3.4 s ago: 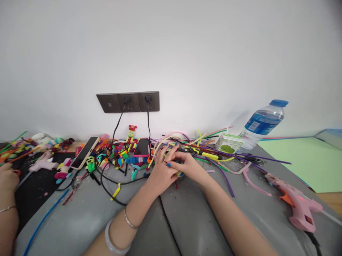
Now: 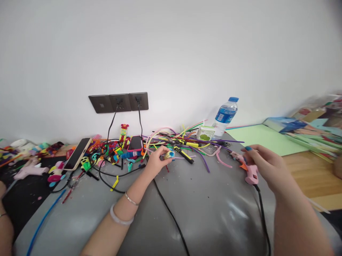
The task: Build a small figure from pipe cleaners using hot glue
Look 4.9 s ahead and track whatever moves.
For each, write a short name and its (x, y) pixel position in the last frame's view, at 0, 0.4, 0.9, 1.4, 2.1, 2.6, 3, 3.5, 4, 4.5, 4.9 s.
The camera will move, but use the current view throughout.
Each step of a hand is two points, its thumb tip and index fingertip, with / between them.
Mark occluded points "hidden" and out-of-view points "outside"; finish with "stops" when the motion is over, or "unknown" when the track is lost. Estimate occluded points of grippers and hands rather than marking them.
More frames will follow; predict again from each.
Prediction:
yellow and blue pipe cleaner figure: (170, 154) (171, 153) (166, 151) (160, 148) (156, 145) stops
black and yellow scissors: (189, 144) (189, 144) (184, 143) (180, 138) (172, 143) (174, 142) (177, 138) (175, 142) stops
left hand: (172, 159)/(170, 153) (169, 156)/(173, 150) (167, 153)/(168, 147) (163, 150)/(157, 148) (156, 147)/(156, 142) (157, 145)/(149, 145) (159, 143)/(152, 146) (159, 145)/(155, 142) stops
right hand: (244, 147)/(243, 153) (209, 150)/(206, 149) (185, 153)/(185, 144) (182, 144)/(181, 137) (175, 149)/(171, 140) (176, 149)/(172, 141) (178, 144)/(176, 137) (177, 148)/(173, 142) stops

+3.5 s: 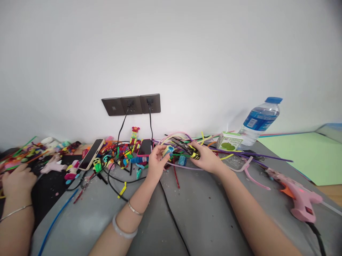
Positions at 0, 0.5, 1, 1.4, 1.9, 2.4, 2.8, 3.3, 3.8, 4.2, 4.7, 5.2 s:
yellow and blue pipe cleaner figure: (168, 151) (167, 151) (166, 151) (166, 150) (167, 148) (164, 151) (165, 155) (166, 162) (167, 163) (168, 160) (170, 156) (171, 157)
left hand: (171, 153)/(167, 149) (169, 153)/(164, 149) (168, 154)/(164, 150) (168, 153)/(165, 148) (168, 151)/(165, 144) (169, 149)/(166, 150) (176, 156)/(170, 156) (179, 160)/(169, 166) (179, 160)/(170, 168) (178, 161)/(171, 163) (177, 159)/(174, 153) (176, 159)/(179, 154)

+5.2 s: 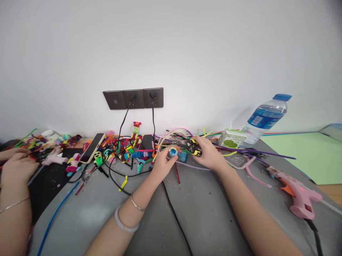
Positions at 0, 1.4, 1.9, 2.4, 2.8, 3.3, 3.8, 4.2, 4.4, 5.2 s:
yellow and blue pipe cleaner figure: (173, 152) (169, 151) (169, 149) (172, 151) (172, 152) (176, 154) (179, 151) (183, 148) (184, 149) (180, 149)
black and yellow scissors: (192, 146) (189, 149) (190, 148) (195, 141) (196, 145) (196, 146) (212, 149) stops
left hand: (177, 155)/(180, 150) (170, 152)/(168, 140) (170, 151)/(170, 143) (173, 154)/(175, 147) (173, 154)/(177, 147) (178, 155)/(181, 147) (176, 156)/(179, 144) (178, 156)/(175, 145) (179, 156)/(176, 146) (177, 152)/(175, 148)
right hand: (193, 153)/(189, 141) (192, 154)/(187, 145) (192, 153)/(188, 145) (197, 148)/(196, 141) (194, 150)/(196, 142) (190, 152)/(197, 144) (187, 150)/(182, 147) (187, 151)/(183, 146) (188, 151)/(185, 147) (183, 151)/(181, 147)

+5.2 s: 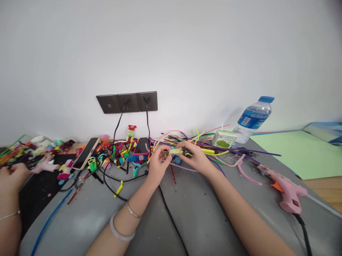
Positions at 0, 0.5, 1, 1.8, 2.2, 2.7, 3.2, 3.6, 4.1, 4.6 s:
yellow and blue pipe cleaner figure: (175, 151) (174, 152) (172, 152) (171, 151) (172, 151) (172, 150) (173, 153) (172, 155) (168, 162) (167, 160)
left hand: (172, 155)/(170, 151) (171, 152)/(169, 151) (170, 151)/(168, 149) (171, 153)/(167, 150) (170, 151)/(167, 149) (169, 151)/(165, 144) (174, 155)/(169, 147) (178, 159)/(173, 144) (176, 160)/(174, 144) (176, 158)/(177, 148)
right hand: (178, 153)/(176, 149) (178, 153)/(177, 151) (177, 153)/(179, 156) (177, 154)/(173, 147) (178, 152)/(174, 147) (179, 151)/(174, 145) (175, 159)/(172, 155) (177, 159)/(171, 154) (172, 166)/(166, 162) (172, 164)/(168, 160)

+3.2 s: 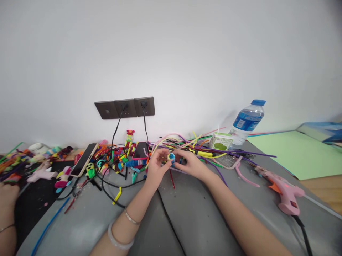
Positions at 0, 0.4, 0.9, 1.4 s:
yellow and blue pipe cleaner figure: (172, 157) (171, 159) (167, 167) (166, 164)
left hand: (172, 160)/(168, 152) (176, 163)/(171, 148) (174, 164)/(172, 148) (174, 163)/(175, 152)
right hand: (173, 164)/(171, 160) (175, 164)/(169, 158) (171, 171)/(164, 166) (171, 169)/(167, 164)

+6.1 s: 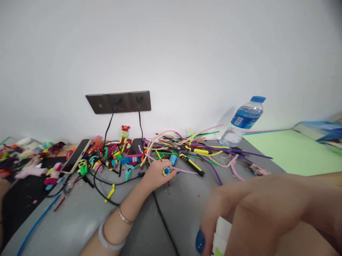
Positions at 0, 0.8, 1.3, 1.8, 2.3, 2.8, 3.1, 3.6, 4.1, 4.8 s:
yellow and blue pipe cleaner figure: (166, 171) (166, 172) (166, 172) (167, 172) (166, 171) (166, 171) (166, 172) (164, 168) (160, 158) (165, 156)
small blue pipe cleaner piece: (173, 159) (173, 159) (173, 159) (173, 159) (173, 159) (173, 159) (173, 159) (173, 159) (171, 154) (170, 148)
green and white drink carton with straw: hidden hidden (223, 134) (212, 135) (214, 139) stops
left hand: (176, 170)/(172, 175) (175, 171)/(172, 174) (176, 171)/(171, 174) (176, 171)/(170, 175) (175, 170)/(170, 174) (174, 169)/(169, 174) (176, 172)/(170, 177) (175, 168)/(167, 173) (164, 161)/(165, 158) (166, 161)/(169, 151)

